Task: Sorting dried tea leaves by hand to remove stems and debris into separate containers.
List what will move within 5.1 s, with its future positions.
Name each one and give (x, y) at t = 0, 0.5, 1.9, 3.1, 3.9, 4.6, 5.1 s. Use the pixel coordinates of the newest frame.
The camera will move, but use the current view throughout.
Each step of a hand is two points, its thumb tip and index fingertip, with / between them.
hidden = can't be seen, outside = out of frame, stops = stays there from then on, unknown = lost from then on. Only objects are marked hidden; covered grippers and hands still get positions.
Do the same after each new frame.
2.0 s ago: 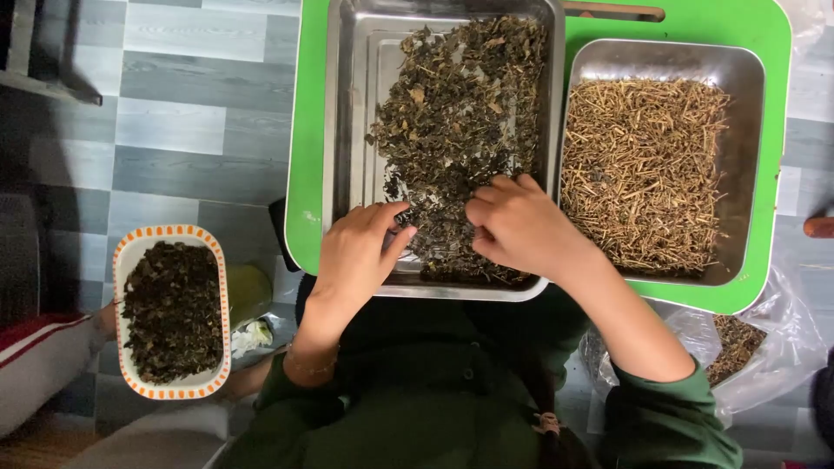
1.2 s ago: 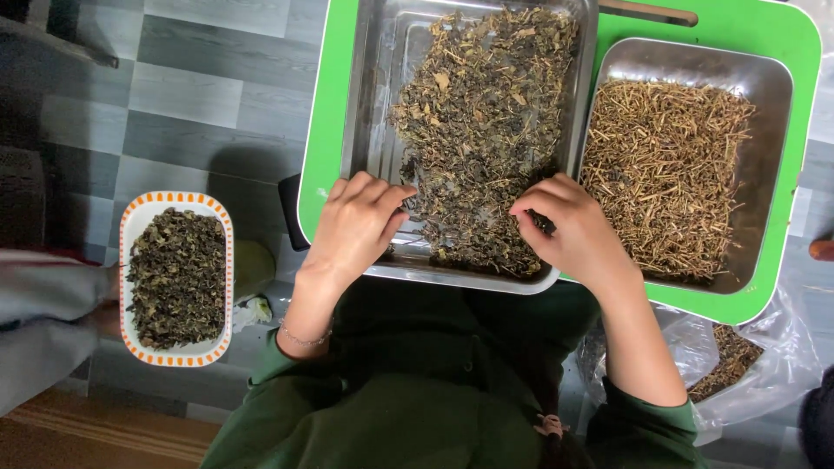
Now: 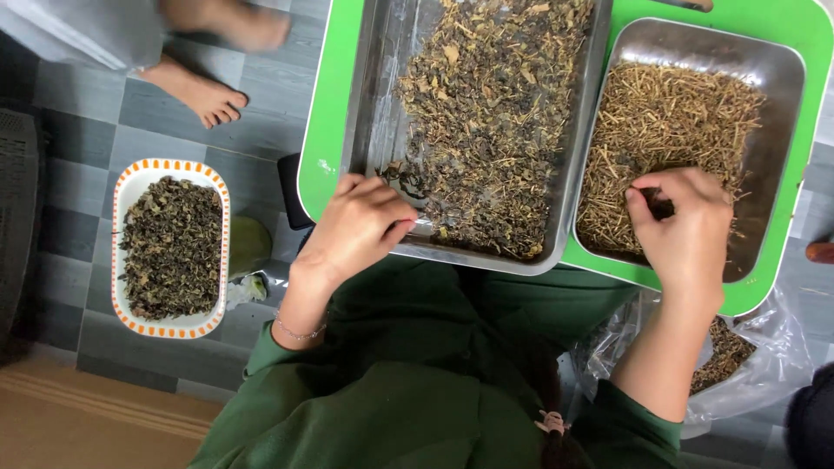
small tea stem: hidden hidden hidden (471, 197) (616, 213) (635, 207) (632, 205)
left hand: (415, 218)/(408, 225) (410, 215)/(402, 216) (372, 180)/(371, 177) (371, 181)/(366, 184) (339, 184)/(364, 176) (345, 179)/(352, 175) (364, 177)/(366, 170)
right hand: (635, 191)/(634, 187) (454, 224)/(450, 218) (429, 212)/(437, 214) (479, 204)/(474, 199) (617, 226)/(622, 208) (641, 207)/(643, 201) (642, 205)/(642, 200)

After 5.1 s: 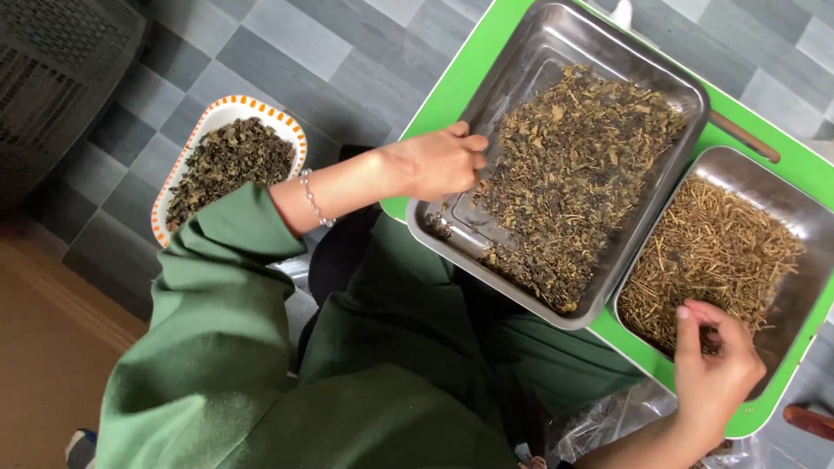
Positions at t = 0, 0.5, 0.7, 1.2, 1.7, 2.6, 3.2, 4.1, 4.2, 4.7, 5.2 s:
small tea stem: hidden (598, 210) (680, 259) (679, 281) hidden hidden hidden hidden hidden hidden hidden
small tea stem: (682, 306) (699, 307) (701, 310) (715, 325) hidden hidden hidden hidden hidden hidden hidden
left hand: (443, 191)/(447, 186) (588, 213)/(586, 213) (676, 265)/(685, 259) (673, 281)/(687, 284) (688, 234)/(697, 238) (526, 222)/(525, 210) (513, 248)/(526, 224) (532, 252)/(538, 239) (534, 255)/(538, 239) (534, 249)/(538, 232) (540, 267)/(557, 252)
right hand: (691, 309)/(692, 304) (712, 316)/(704, 305) (708, 316)/(701, 304) (720, 330)/(718, 320) (717, 327)/(724, 317) (584, 225)/(585, 222) (597, 236)/(589, 234) (585, 257)/(593, 260) (583, 255)/(590, 260) (631, 267)/(640, 263) (621, 303)/(606, 303)

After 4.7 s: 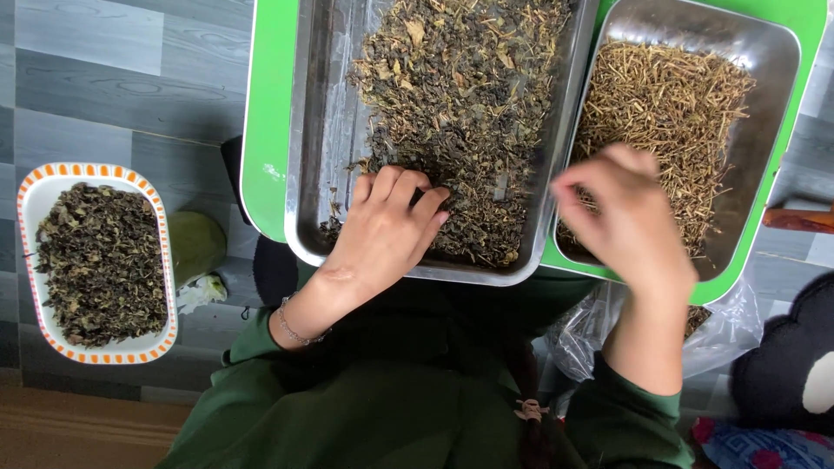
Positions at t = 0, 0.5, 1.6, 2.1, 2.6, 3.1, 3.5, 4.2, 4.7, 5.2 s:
left hand: (443, 214)/(440, 192) (455, 232)/(466, 210) (464, 238)/(473, 225) (461, 250)/(521, 245) (442, 226)/(469, 209) (461, 233)/(482, 222) (485, 237)/(501, 219) (465, 238)/(474, 224) (466, 239)/(469, 231) (464, 237)/(465, 231)
right hand: (552, 194)/(559, 185) (551, 240)/(535, 248) (543, 239)/(540, 232) (581, 211)/(581, 203) (524, 232)/(516, 236) (509, 222)/(518, 224) (524, 227)/(531, 233) (540, 226)/(535, 232) (506, 223)/(516, 228) (516, 211)/(521, 216)

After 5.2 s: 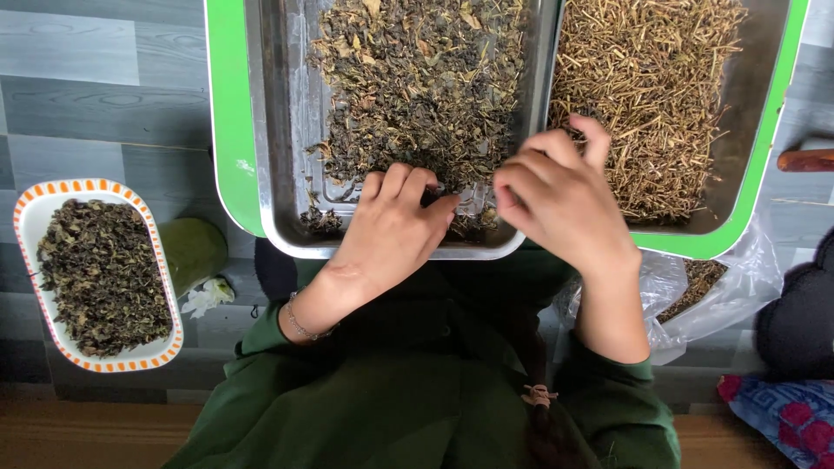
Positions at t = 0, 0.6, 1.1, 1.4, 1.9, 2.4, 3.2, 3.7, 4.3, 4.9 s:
left hand: (447, 214)/(448, 209) (425, 196)/(426, 171) (408, 185)/(407, 168) (411, 185)/(431, 191) (413, 188)/(431, 183) (454, 217)/(503, 200) (458, 210)/(461, 199) (427, 205)/(431, 202) (422, 200)/(428, 209) (420, 212)/(447, 208)
right hand: (496, 182)/(503, 187) (517, 193)/(513, 189) (485, 190)/(488, 197) (503, 189)/(503, 191) (516, 188)/(509, 195) (567, 163)/(571, 159) (479, 199)/(487, 200) (461, 195)/(475, 201) (473, 209)/(484, 201) (592, 169)/(594, 165)

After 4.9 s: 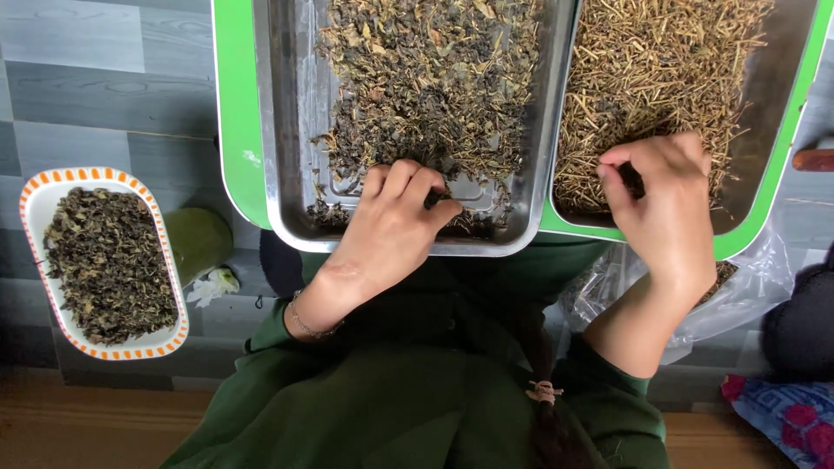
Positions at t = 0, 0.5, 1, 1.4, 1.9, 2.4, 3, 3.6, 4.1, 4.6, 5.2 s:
left hand: (427, 207)/(454, 204) (444, 231)/(451, 214) (416, 212)/(427, 214) (441, 217)/(445, 225) (453, 230)/(458, 211) (452, 239)/(430, 212) (446, 228)/(428, 198) (439, 220)/(430, 189) (430, 214)/(425, 193) (431, 213)/(425, 193) (458, 236)/(454, 187)
right hand: (605, 166)/(606, 162) (473, 221)/(480, 207) (466, 194)/(484, 202) (492, 194)/(502, 192) (585, 164)/(591, 165) (482, 215)/(476, 209) (490, 210)/(512, 220) (590, 161)/(595, 168) (466, 178)/(477, 180) (512, 176)/(511, 176) (576, 148)/(574, 137)

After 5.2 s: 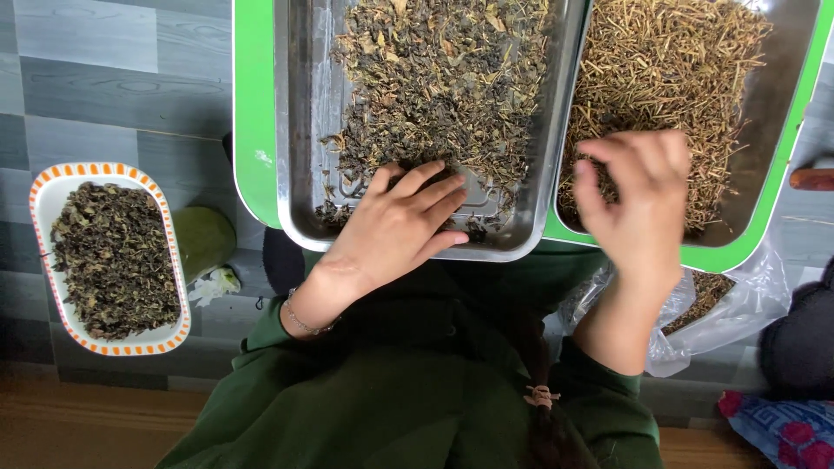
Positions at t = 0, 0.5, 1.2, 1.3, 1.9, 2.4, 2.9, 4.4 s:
small tea stem: hidden hidden hidden hidden (456, 169) (474, 171) (635, 148) hidden
left hand: (466, 239)/(463, 192) (451, 232)/(447, 209) (448, 226)/(442, 211) (449, 226)/(442, 212) (445, 223)/(437, 209) stops
right hand: (584, 157)/(581, 146) (480, 173)/(488, 179) (597, 165)/(586, 173) (641, 161)/(640, 165) (463, 166)/(465, 164) (478, 165)/(482, 168) (643, 146)/(640, 146) (609, 145)/(621, 136)

